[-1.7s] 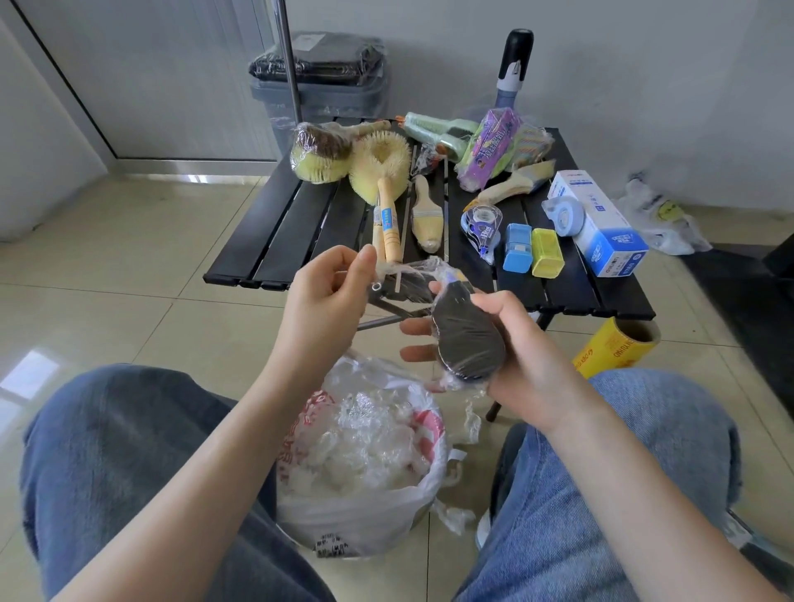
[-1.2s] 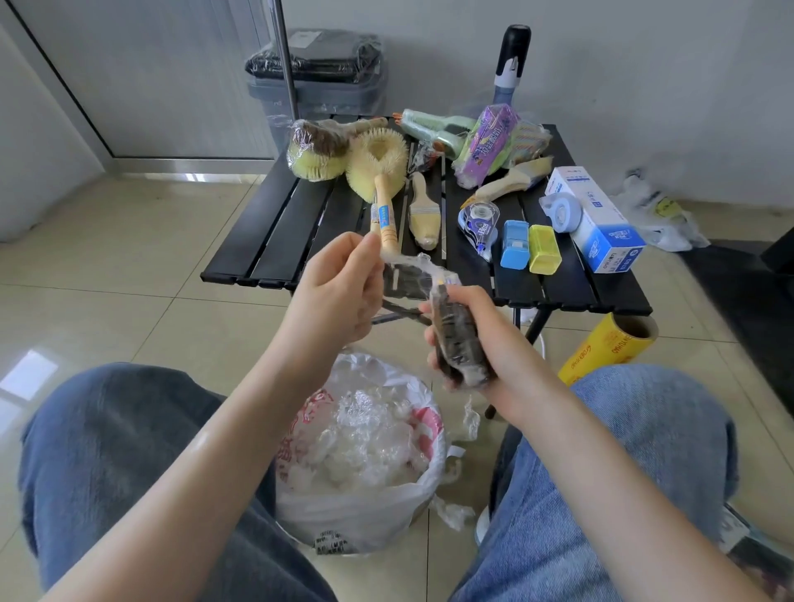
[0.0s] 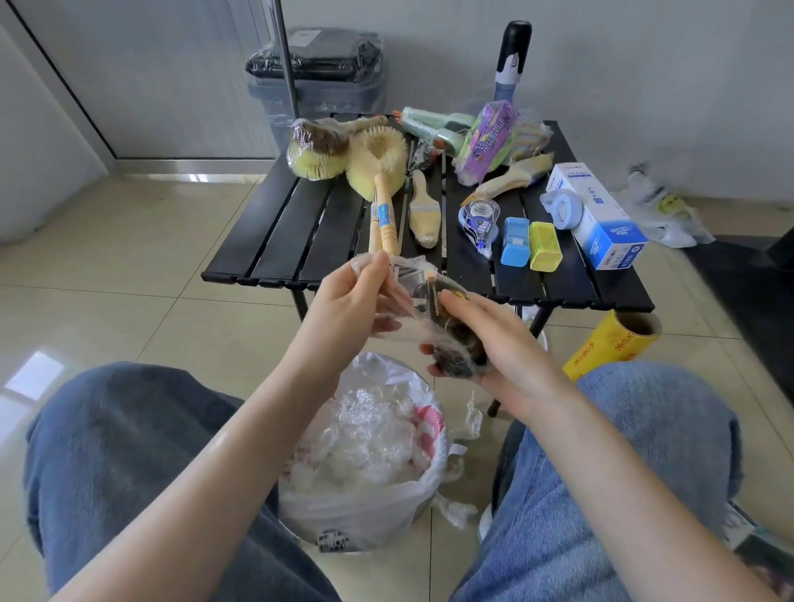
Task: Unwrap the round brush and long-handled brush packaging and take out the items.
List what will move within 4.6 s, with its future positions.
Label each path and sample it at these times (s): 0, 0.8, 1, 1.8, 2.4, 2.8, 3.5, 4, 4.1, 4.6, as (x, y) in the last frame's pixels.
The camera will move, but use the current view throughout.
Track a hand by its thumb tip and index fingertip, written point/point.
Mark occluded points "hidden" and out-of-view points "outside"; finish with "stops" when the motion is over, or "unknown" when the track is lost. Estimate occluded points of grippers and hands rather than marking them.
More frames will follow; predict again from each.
pair of dark correction tape dispensers: (454, 330) (463, 337) (464, 336) (464, 317) (469, 285) (479, 280) (399, 288) (309, 197) (301, 195) (320, 204)
small piece of clear plastic wrap: (407, 292) (409, 309) (412, 314) (432, 325) (391, 309) (339, 314) hidden hidden hidden hidden
left hand: (383, 252)/(396, 290) (373, 273)/(386, 258) (418, 275)/(423, 257) (445, 292)/(421, 334) (409, 294)/(428, 324) (355, 309)/(353, 313) (381, 298)/(399, 287) (333, 207)/(317, 195) (325, 204)/(309, 198) (344, 212)/(315, 209)
right hand: (434, 296)/(422, 307) (444, 308)/(423, 311) (448, 304)/(428, 308) (469, 273)/(434, 281) (480, 229)/(459, 234) (499, 223)/(474, 237) (417, 258)/(395, 262) (311, 185)/(325, 194) (323, 173)/(341, 152) (335, 157)/(331, 120)

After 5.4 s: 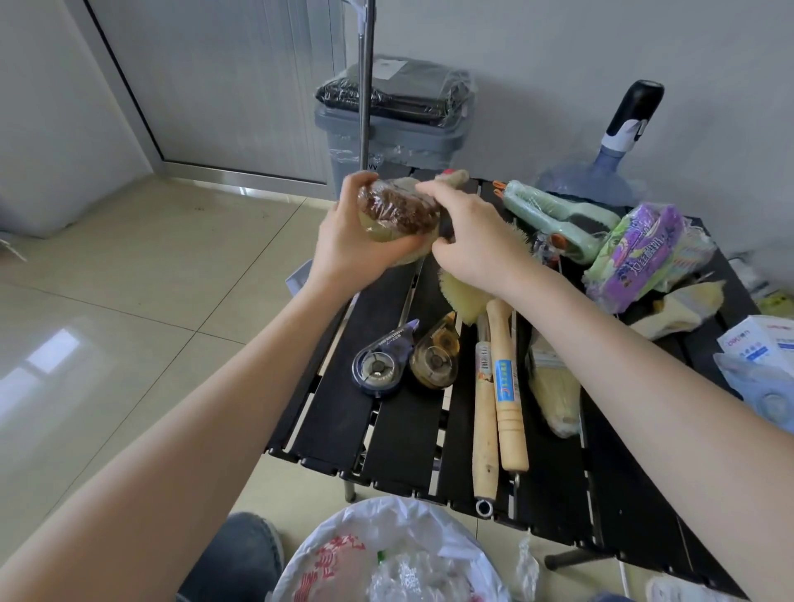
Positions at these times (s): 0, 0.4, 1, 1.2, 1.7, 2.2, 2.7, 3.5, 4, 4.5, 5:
red-handled yellow brush and brown brush bundle: (403, 211) (402, 153) (645, 242) (711, 346) (653, 485) (641, 457) (788, 431) (718, 503) (692, 464) (678, 438) (675, 456)
large piece of clear plastic wrap: (397, 209) (382, 143) (639, 186) (748, 261) (678, 430) (663, 427) outside (750, 464) (726, 473) (686, 455) (693, 525)
left hand: (425, 238)/(380, 182) (386, 133)/(363, 103) outside/(501, 131) outside/(710, 315) outside outside outside outside outside (614, 497)/(622, 557) outside
right hand: (440, 238)/(417, 181) (496, 221)/(506, 101) (724, 496)/outside outside/(774, 591) outside outside outside outside outside outside outside

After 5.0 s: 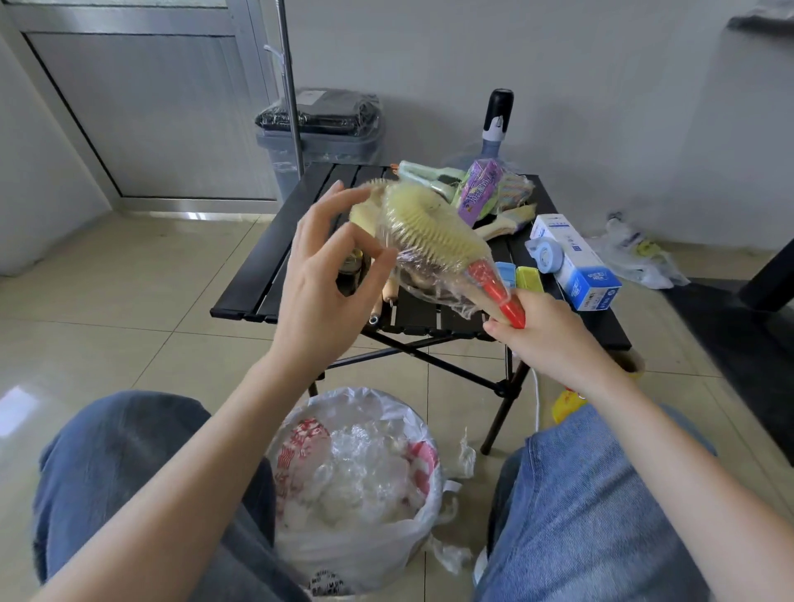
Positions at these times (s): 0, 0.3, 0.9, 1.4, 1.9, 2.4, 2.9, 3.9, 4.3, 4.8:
red-handled yellow brush and brown brush bundle: (444, 251) (436, 271) (404, 312) (418, 335) (429, 381) (491, 237) (458, 291) (479, 237) (421, 288) (389, 311)
large piece of clear plastic wrap: (419, 246) (418, 275) (407, 289) (373, 301) (376, 304) (401, 298) (407, 268) (375, 342) (346, 373) (359, 417)
left hand: (392, 252)/(377, 261) (409, 265)/(390, 259) (425, 217)/(425, 237) (365, 240)/(390, 240) (411, 237)/(422, 239) (389, 339)/(387, 347) (414, 255)/(427, 274) (370, 315)/(395, 343) (366, 393)/(369, 358) (363, 431)/(370, 391)
right hand: (481, 319)/(493, 325) (477, 321)/(508, 327) (460, 330)/(496, 320) (490, 355)/(508, 344) (502, 386)/(513, 370) (533, 304)/(552, 315) (507, 325)/(538, 325) (510, 307)/(536, 337) (458, 354)/(484, 378) (423, 374)/(445, 399)

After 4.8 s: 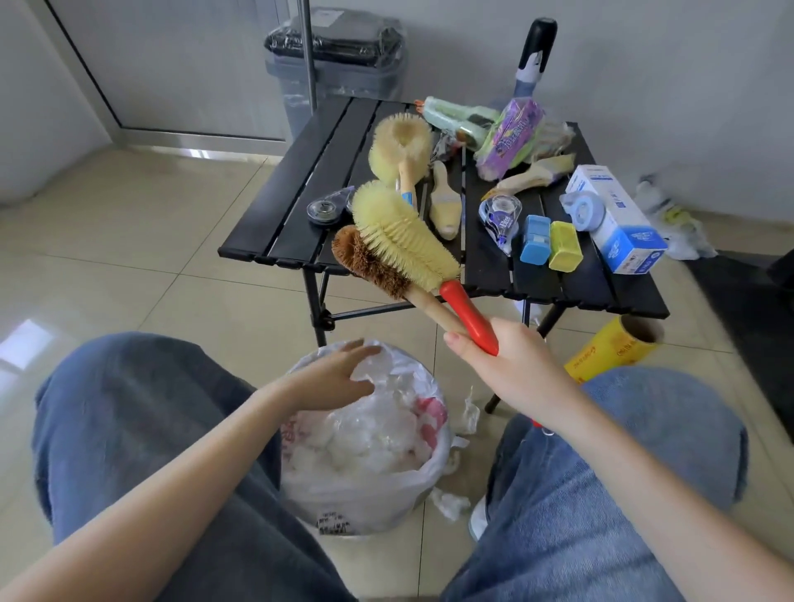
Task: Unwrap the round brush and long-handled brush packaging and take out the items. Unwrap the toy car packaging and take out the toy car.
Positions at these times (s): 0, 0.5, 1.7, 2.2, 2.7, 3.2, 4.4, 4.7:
red-handled yellow brush and brown brush bundle: (417, 258) (389, 141) (350, 108) (362, 110) stops
plastic-wrapped toy cars: hidden hidden hidden (448, 127) (449, 135) (449, 120) (511, 229) (498, 267)
left hand: (376, 384)/(385, 345) (432, 222)/(433, 197) (351, 133)/(322, 108) (368, 126)/(336, 117) (436, 135)/(438, 99) (429, 134)/(422, 105) (462, 227)/(445, 196) (452, 298)/(448, 276)
right hand: (448, 330)/(471, 357) (375, 240)/(366, 208) (403, 112)/(395, 108) (432, 130)/(429, 117) (457, 148)/(440, 109) (449, 123)/(445, 113) (530, 199)/(486, 212) (500, 258)/(488, 258)

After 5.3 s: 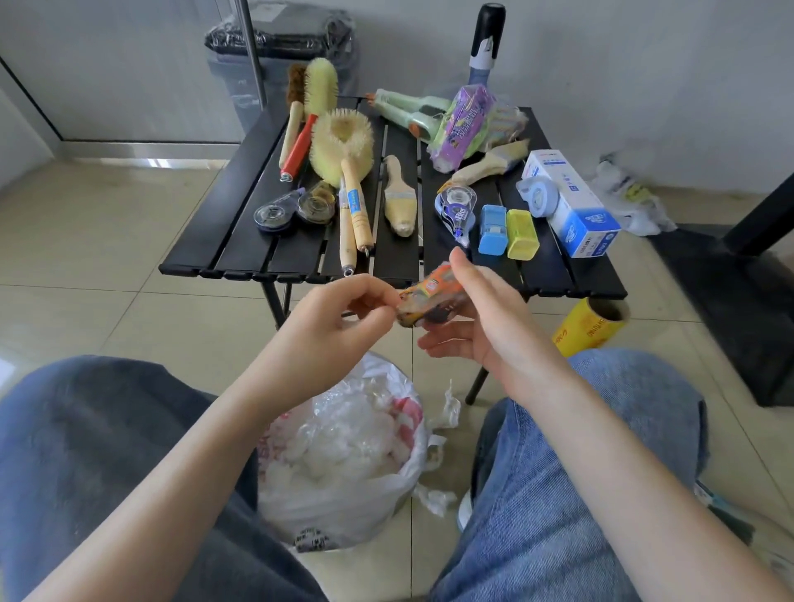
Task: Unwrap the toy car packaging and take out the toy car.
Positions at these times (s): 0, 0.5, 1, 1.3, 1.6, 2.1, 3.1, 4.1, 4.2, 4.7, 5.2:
plastic-wrapped toy cars: (432, 297) (432, 283) (484, 275) (472, 276) (491, 289) (463, 293) (442, 307) (467, 296) (465, 297) (466, 296) (459, 304)
left hand: (388, 308)/(403, 315) (385, 297)/(380, 304) (375, 273)/(367, 270) (422, 321)/(418, 300) (430, 322)/(417, 271) (425, 337)/(428, 292) (392, 313)/(406, 292) (412, 299)/(411, 298) (404, 299)/(405, 298) (391, 283)/(416, 269) (416, 309)/(416, 309)
right hand: (442, 253)/(426, 279) (426, 291)/(446, 264) (475, 276)/(500, 257) (461, 264)/(489, 252) (470, 259)/(487, 269) (442, 295)/(446, 282) (434, 327)/(437, 285) (442, 308)/(453, 271) (444, 303)/(455, 273) (444, 307)/(457, 271) (439, 325)/(459, 274)

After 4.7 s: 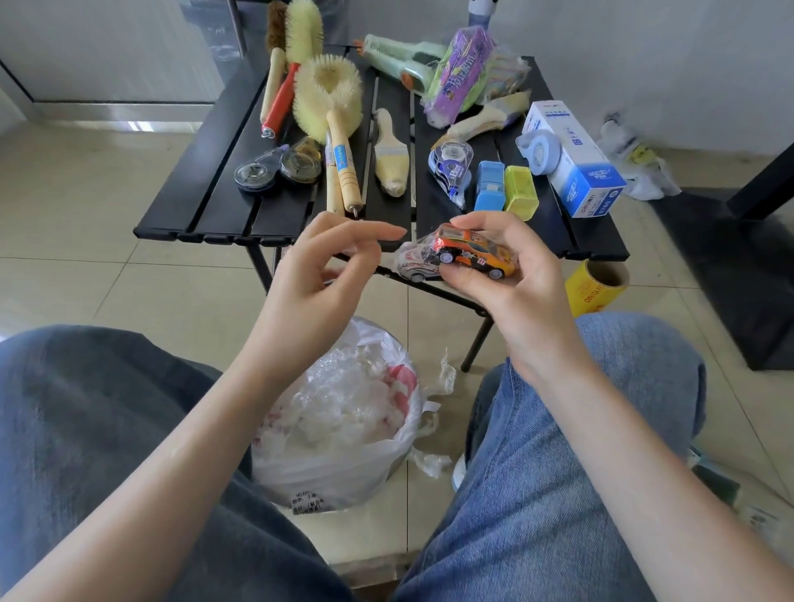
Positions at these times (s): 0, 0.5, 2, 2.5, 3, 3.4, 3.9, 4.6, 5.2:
plastic-wrapped toy cars: (459, 254) (453, 263) (453, 272) (483, 270) (471, 294) (455, 292) (445, 294) (440, 284) (455, 274)
left hand: (379, 241)/(405, 226) (407, 271)/(406, 270) (416, 213)/(417, 230) (338, 186)/(354, 203) (438, 263)/(448, 240) (414, 275)/(421, 274) (426, 298)/(413, 300) (417, 294)/(403, 301) (421, 304)/(414, 319)
right hand: (436, 267)/(450, 227) (431, 286)/(452, 231) (440, 255)/(418, 245) (481, 228)/(450, 245) (457, 243)/(432, 278) (438, 248)/(421, 289) (424, 248)/(412, 291) (433, 241)/(410, 277) (459, 228)/(425, 259)

